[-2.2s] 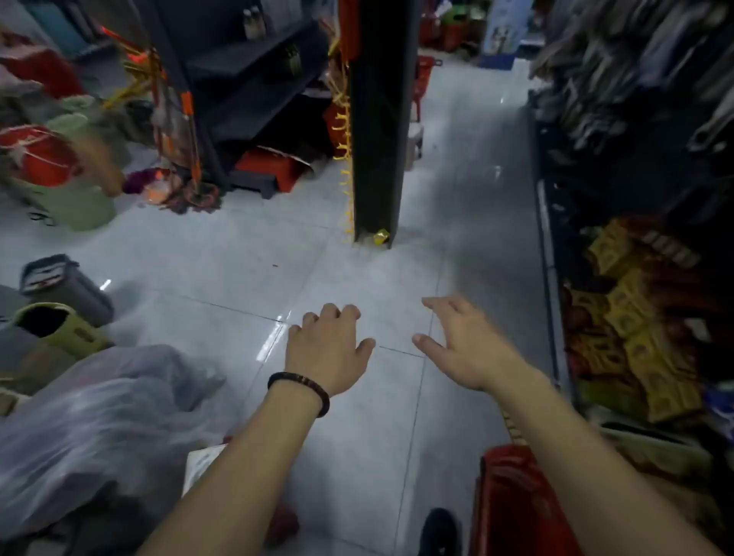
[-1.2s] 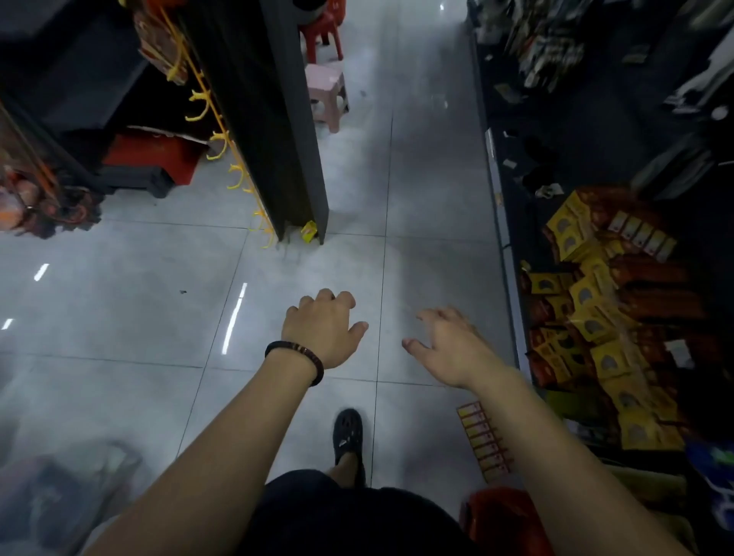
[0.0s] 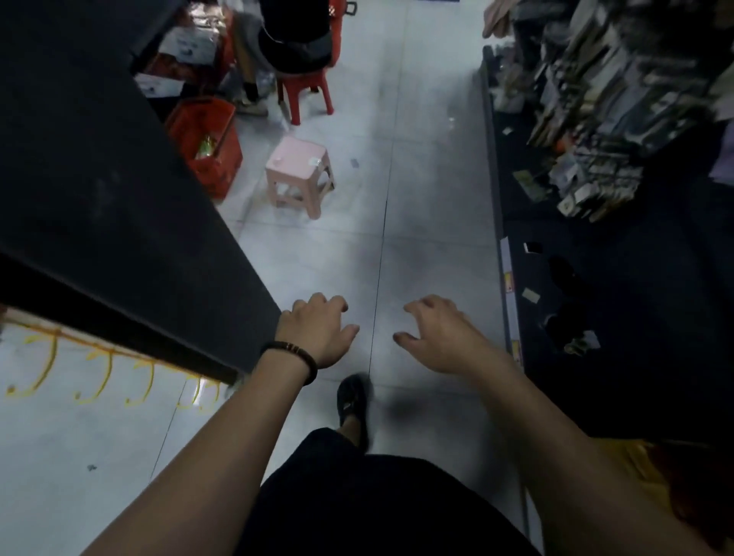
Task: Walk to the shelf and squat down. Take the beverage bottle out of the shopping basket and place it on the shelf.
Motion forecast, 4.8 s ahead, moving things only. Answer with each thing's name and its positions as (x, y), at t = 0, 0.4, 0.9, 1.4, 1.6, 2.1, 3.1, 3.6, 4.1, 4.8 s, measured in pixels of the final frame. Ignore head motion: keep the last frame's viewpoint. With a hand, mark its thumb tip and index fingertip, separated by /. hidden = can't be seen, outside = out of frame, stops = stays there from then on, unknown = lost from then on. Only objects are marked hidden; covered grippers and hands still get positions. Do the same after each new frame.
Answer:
left hand: (359, 325)/(344, 306) (345, 188)/(334, 183) (332, 88)/(320, 90) (289, 40)/(281, 48) (269, 17)/(261, 26) (238, 13)/(230, 22) (166, 17)/(161, 30) (159, 34)/(153, 46) (185, 114)/(180, 120) (206, 123)/(206, 132)
right hand: (397, 334)/(410, 305) (383, 196)/(398, 187) (366, 85)/(374, 82) (321, 29)/(327, 29) (301, 5)/(305, 5) outside/(268, 1) outside/(183, 6) (168, 30)/(163, 37) (196, 107)/(190, 110) (214, 124)/(210, 126)

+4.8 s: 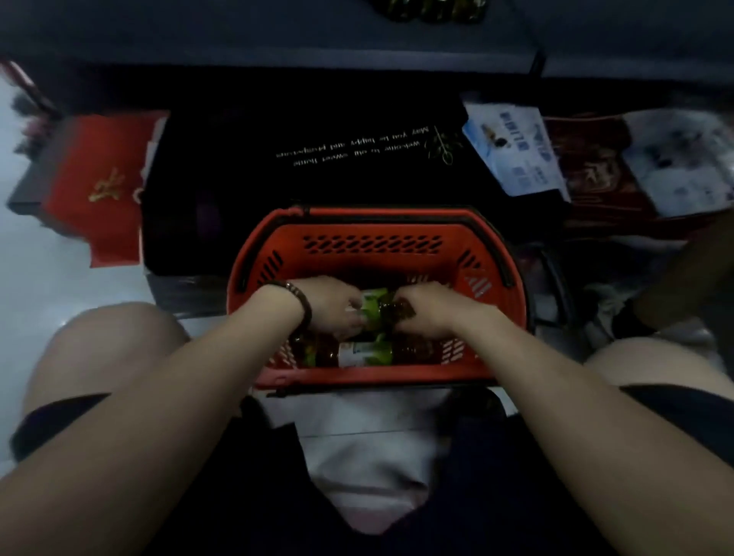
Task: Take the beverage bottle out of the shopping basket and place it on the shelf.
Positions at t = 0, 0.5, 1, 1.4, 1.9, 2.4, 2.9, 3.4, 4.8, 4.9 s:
green tea bottle: (361, 352) (361, 352) (361, 360) (366, 332) (314, 287) (288, 297) (286, 297) (323, 252) outside outside
green tea bottle: hidden hidden hidden hidden hidden (354, 325) (357, 310) (386, 241) outside outside
left hand: (368, 320)/(352, 323) (377, 350)/(377, 332) (362, 340)/(352, 337) (352, 329)/(326, 357) (343, 277)/(322, 282) (312, 288)/(291, 279) (319, 290)/(291, 281) (350, 250)/(319, 234) outside outside
right hand: (400, 331)/(399, 314) (406, 370)/(414, 352) (374, 381)/(386, 354) (387, 348)/(394, 340) (363, 306)/(364, 299) (353, 339)/(351, 312) (365, 331)/(374, 308) (361, 265)/(379, 242) outside outside

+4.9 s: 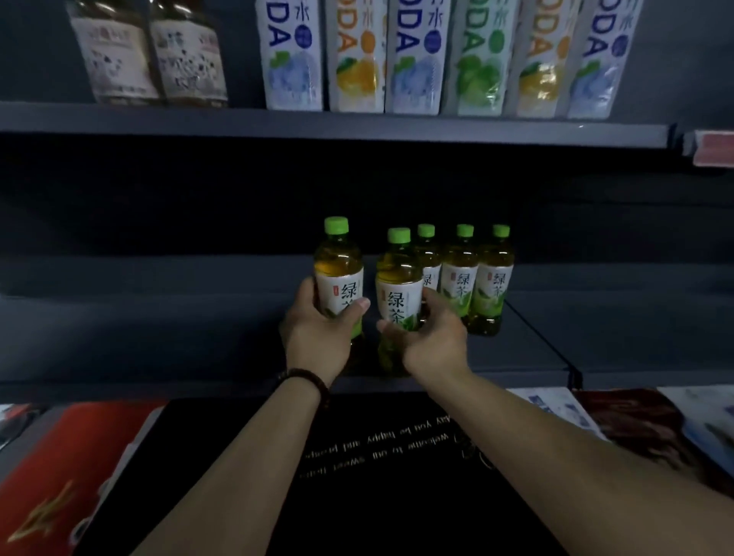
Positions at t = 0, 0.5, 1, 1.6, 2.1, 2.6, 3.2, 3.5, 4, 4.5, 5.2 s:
green tea bottle: (339, 289) (346, 286) (353, 282) stops
green tea bottle: (398, 300) (384, 286) (388, 282) stops
left hand: (365, 301)/(340, 284) (365, 318)/(343, 292) (371, 314)/(347, 284) (371, 354)/(357, 317) outside outside outside outside outside outside outside
right hand: (380, 324)/(399, 294) (368, 313)/(395, 292) (376, 308)/(400, 296) (393, 384)/(407, 370) outside outside outside outside outside outside outside

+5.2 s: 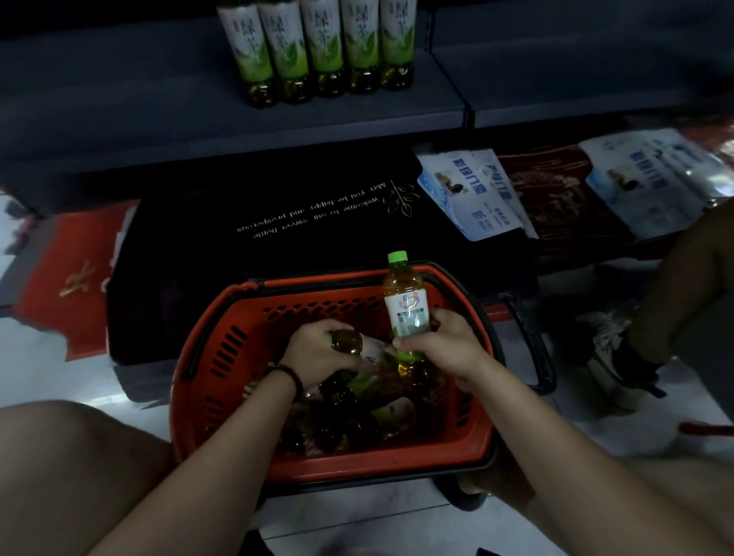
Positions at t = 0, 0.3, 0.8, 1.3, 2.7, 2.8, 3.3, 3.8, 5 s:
green tea bottle: (408, 319) (398, 303) (338, 240) (286, 220) (171, 40) (169, 38) (180, 30) (179, 28) (197, 43)
green tea bottle: (365, 350) (327, 300) (280, 250) (234, 229) (129, 49) (127, 47) (140, 35) (148, 35) (157, 47)
left hand: (369, 369)/(355, 339) (327, 276)/(320, 261) (281, 189)/(297, 209) (282, 212)/(259, 204) (182, 98)/(156, 72) (182, 99)/(157, 77) (186, 85)/(175, 78) (188, 81)/(174, 73) (302, 403)/(290, 399)
right hand: (393, 345)/(405, 321) (383, 329)/(391, 301) (326, 264)/(331, 254) (297, 270)/(314, 236) (187, 91)/(210, 63) (195, 92)/(214, 64) (207, 80)/(227, 64) (208, 80)/(224, 65) (375, 389)/(378, 368)

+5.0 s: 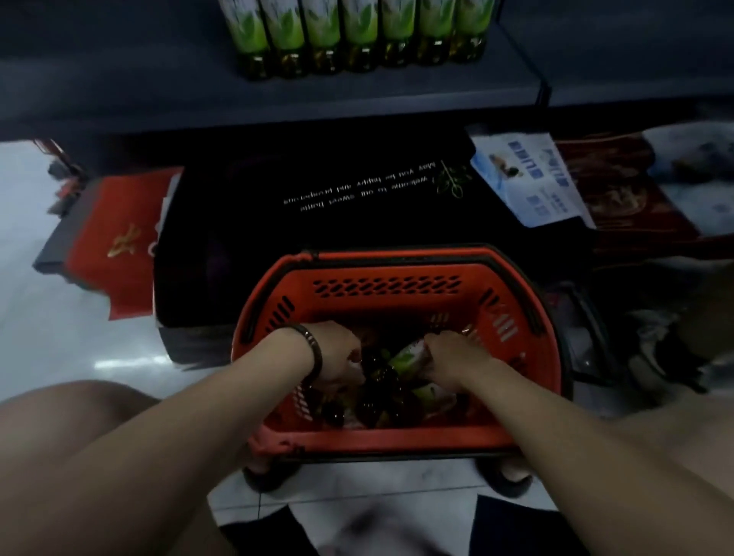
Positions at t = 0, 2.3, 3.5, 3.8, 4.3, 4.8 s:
green tea bottle: hidden (374, 328) (362, 207) (381, 126) (454, 10) (473, 6)
green tea bottle: hidden (417, 368) (433, 226) (457, 132) outside outside
left hand: (362, 380)/(347, 375) (390, 349)/(370, 332) (394, 220)/(373, 201) (413, 139)/(390, 121) (484, 25)/(457, 10) (495, 56)/(465, 20)
right hand: (427, 373)/(428, 353) (422, 390)/(424, 389) (405, 227)/(413, 220) (430, 156)/(449, 131) (525, 3)/outside (516, 56)/(547, 16)

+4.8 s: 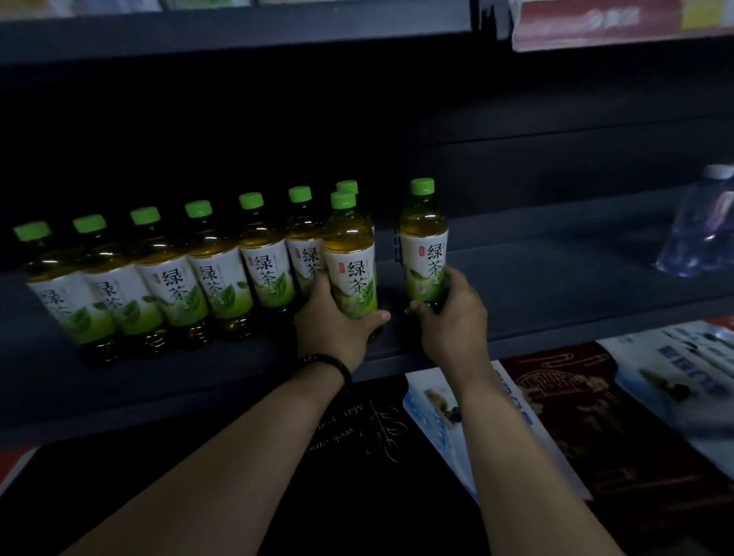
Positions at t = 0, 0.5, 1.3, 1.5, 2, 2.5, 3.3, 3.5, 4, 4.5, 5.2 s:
green tea bottle: (351, 271) (363, 286) stops
green tea bottle: (424, 254) (425, 274) stops
left hand: (387, 315)/(346, 281) (376, 349)/(340, 305) outside outside outside outside outside outside outside outside outside
right hand: (415, 307)/(439, 267) (425, 334)/(449, 300) outside outside outside outside outside outside outside outside outside

